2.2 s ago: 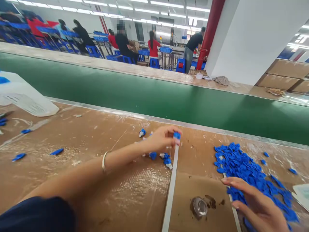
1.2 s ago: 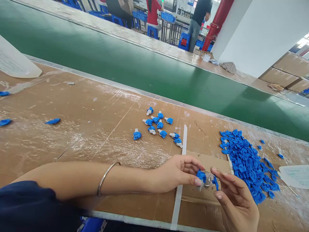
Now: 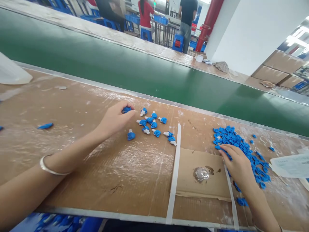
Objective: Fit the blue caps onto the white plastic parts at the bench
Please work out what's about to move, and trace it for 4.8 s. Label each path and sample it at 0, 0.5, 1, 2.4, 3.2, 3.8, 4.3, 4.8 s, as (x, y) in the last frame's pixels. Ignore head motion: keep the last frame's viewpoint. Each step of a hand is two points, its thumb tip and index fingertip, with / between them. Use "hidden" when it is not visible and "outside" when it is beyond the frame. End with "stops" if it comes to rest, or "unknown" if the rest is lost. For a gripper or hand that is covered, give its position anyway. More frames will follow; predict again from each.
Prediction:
white plastic part with blue top: (127, 110) (114, 144) stops
white plastic part with blue top: (131, 135) (131, 135) (138, 139) (160, 177) (108, 166) stops
white plastic part with blue top: (146, 130) (146, 130) (146, 130) (146, 130) (146, 130) (149, 136) (158, 162) (162, 171)
blue cap: hidden hidden hidden hidden hidden hidden (210, 173) (200, 183)
left hand: (135, 113)/(134, 114) (130, 129)/(129, 129) (140, 144)/(142, 144) (169, 187)/(164, 187) (139, 130)/(145, 129) (149, 141)/(151, 138) (161, 172)/(166, 164) (168, 181)/(170, 170)
right hand: (222, 152)/(219, 149) (215, 149)/(216, 150) (209, 181)/(206, 171) (191, 185)/(186, 172) (214, 130)/(211, 130) (216, 135)/(210, 134) (214, 177)/(207, 169) (202, 190)/(202, 178)

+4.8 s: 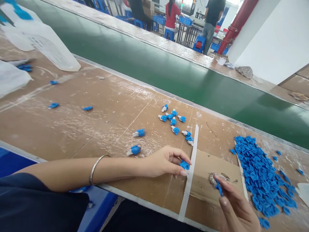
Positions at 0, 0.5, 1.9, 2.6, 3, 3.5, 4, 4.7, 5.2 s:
white plastic part with blue top: (184, 166) (183, 173) hidden (147, 139) stops
white plastic part with blue top: (163, 118) (163, 118) hidden (182, 154) (187, 177) (187, 178) (183, 182) (177, 152) (155, 132)
blue cap: (219, 188) (193, 174) hidden hidden hidden hidden hidden hidden hidden
blue cap: hidden hidden hidden hidden (233, 177) (219, 193) (193, 187) hidden hidden
left hand: (190, 178)/(188, 167) (190, 185)/(188, 163) (158, 121)/(160, 120) (183, 160)/(183, 154) (190, 186)/(188, 174) (191, 192)/(189, 177) (188, 197)/(186, 174) (176, 159)/(172, 161) (186, 140)/(194, 138)
right hand: (220, 195)/(223, 184) (195, 182)/(198, 173) (234, 155)/(228, 155) (233, 161)/(226, 156) (235, 179)/(231, 168) (221, 199)/(225, 183) (193, 196)/(198, 183) (253, 227)/(250, 210) (259, 219)/(254, 209)

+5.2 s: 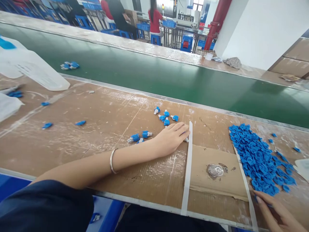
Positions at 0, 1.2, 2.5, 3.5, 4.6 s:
white plastic part with blue top: hidden (183, 165) (184, 180) hidden (150, 147)
white plastic part with blue top: (180, 131) (180, 131) (180, 131) (180, 131) (183, 154)
blue cap: hidden (235, 180) (187, 179) hidden hidden
left hand: (180, 137)/(187, 134) (181, 169)/(188, 167) (187, 188)/(184, 176) (174, 136)/(174, 132) (186, 159)/(190, 155)
right hand: (260, 201)/(256, 193) (241, 186)/(237, 174) (188, 194)/(188, 181) (265, 197)/(257, 187) (222, 176)/(213, 163)

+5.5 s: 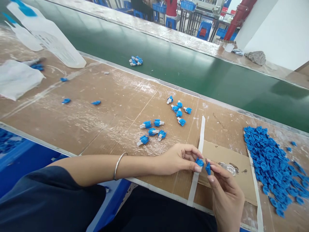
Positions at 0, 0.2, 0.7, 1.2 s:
blue cap: (209, 168) (215, 171) (230, 171) (216, 177)
right hand: (207, 176)/(210, 169) (217, 177)/(219, 170) (234, 178)/(230, 168) (213, 183)/(220, 174)

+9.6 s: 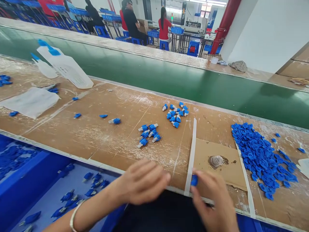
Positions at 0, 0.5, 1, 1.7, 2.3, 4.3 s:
white plastic part with blue top: (115, 121) (117, 121) (163, 150) (215, 175) (208, 176) (140, 144)
blue cap: (194, 180) (220, 160) (233, 165) (226, 178) (211, 174) hidden
left hand: (160, 180)/(168, 181) (118, 122)/(118, 119) (166, 153)/(166, 148) (217, 177)/(213, 162) (215, 178)/(210, 171) (166, 104)/(168, 101)
right hand: (196, 187)/(193, 174) (222, 165)/(220, 153) (237, 168)/(238, 160) (229, 186)/(237, 173) (209, 197)/(213, 177) (259, 185)/(245, 177)

